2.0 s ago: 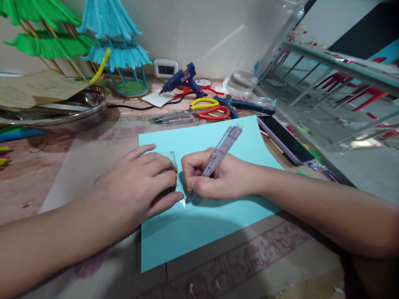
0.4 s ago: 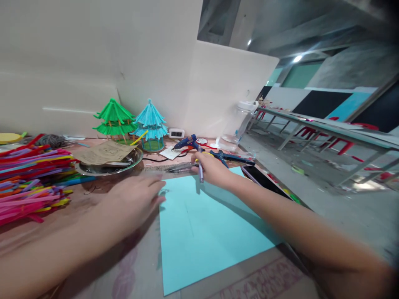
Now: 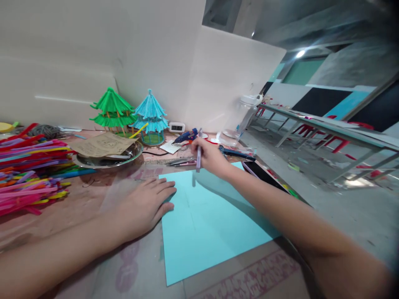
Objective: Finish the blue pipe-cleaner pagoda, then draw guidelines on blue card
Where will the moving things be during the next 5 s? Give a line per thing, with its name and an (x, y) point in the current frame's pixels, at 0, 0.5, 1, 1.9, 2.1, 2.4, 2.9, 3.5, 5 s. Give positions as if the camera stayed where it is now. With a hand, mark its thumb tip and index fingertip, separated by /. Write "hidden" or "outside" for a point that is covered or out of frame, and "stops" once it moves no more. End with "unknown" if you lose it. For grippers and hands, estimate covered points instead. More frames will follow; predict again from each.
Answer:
purple pen: (199, 154) (207, 193) (207, 201) (208, 200) (209, 204) (209, 203) (209, 203) (209, 203) (217, 207)
clear semicircular protractor: hidden (187, 205) (187, 200) (187, 194) (186, 197) stops
left hand: (171, 204)/(176, 191) (168, 195)/(174, 191) (174, 210)/(181, 215) (171, 213)/(183, 205) (173, 211)/(183, 208) (170, 215)/(183, 209) (170, 213)/(184, 209) (170, 212)/(183, 209) (168, 218)/(183, 210)
right hand: (190, 156)/(190, 155) (195, 198)/(197, 191) (197, 205)/(199, 200) (200, 205)/(196, 199) (199, 206)/(195, 203) (200, 204)/(196, 203) (202, 205)/(196, 203) (204, 205)/(195, 203) (208, 202)/(209, 203)

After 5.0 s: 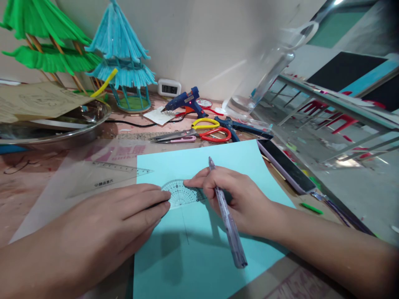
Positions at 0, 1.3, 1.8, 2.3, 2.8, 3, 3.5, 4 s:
purple pen: (224, 209) (223, 208) (275, 205) (202, 165) (201, 158) stops
left hand: (147, 222)/(172, 208) (141, 225)/(168, 210) (149, 222)/(161, 219) (146, 220)/(157, 224) unknown
right hand: (209, 198)/(211, 204) (210, 198)/(211, 204) (214, 191)/(213, 196) (151, 174)/(167, 173) (159, 172)/(174, 174) stops

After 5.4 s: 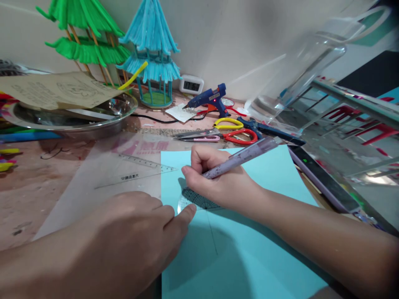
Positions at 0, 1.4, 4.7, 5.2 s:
left hand: (155, 237)/(190, 215) (161, 230)/(190, 211) unknown

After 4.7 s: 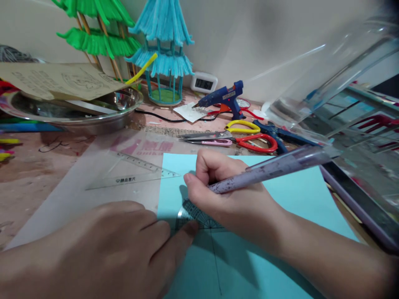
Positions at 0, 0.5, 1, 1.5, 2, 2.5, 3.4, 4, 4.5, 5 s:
purple pen: (256, 174) (258, 172) (269, 162) (324, 182) (291, 175) (293, 176) (302, 172) (303, 177) (311, 181) (310, 182)
clear triangular set square: (128, 173) (128, 173) (128, 173) (128, 173) (128, 173) (153, 192) (222, 244) (198, 241) (200, 238) (200, 236)
clear semicircular protractor: hidden hidden (202, 227) (204, 226) (67, 220) (85, 213) stops
right hand: (187, 179)/(211, 187) (189, 181)/(211, 188) (194, 154)/(205, 167) (237, 163)/(222, 174) (242, 157)/(223, 172) (243, 155)/(225, 172) (258, 145)/(233, 164) (247, 150)/(229, 169) (245, 154)/(229, 170) (245, 156)/(227, 171)

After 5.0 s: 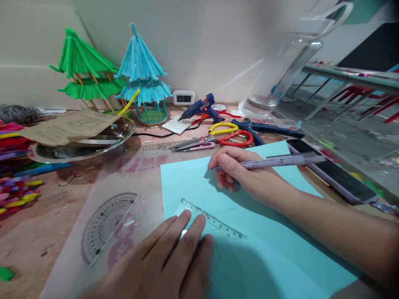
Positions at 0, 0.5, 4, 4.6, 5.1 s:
purple pen: (263, 164) (264, 163) (262, 194) (246, 181) (246, 181)
left hand: (187, 262)/(209, 241) (192, 268)/(203, 239) (190, 272)/(201, 247) (196, 269)/(204, 246) (195, 275)/(202, 246)
right hand: (217, 155)/(212, 169) (216, 156)/(211, 169) (209, 189)/(206, 184) stops

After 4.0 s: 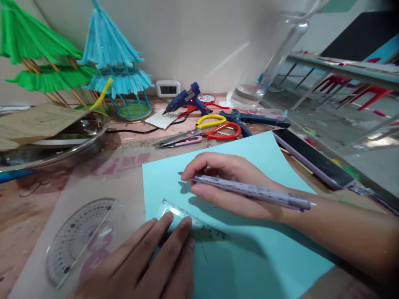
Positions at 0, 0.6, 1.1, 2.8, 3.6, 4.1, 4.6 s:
purple pen: (246, 190) (230, 177) (231, 177) (230, 176) (229, 177) (227, 176) (221, 174)
clear triangular set square: (186, 228) (186, 228) (186, 227) hidden hidden (186, 229) (189, 238)

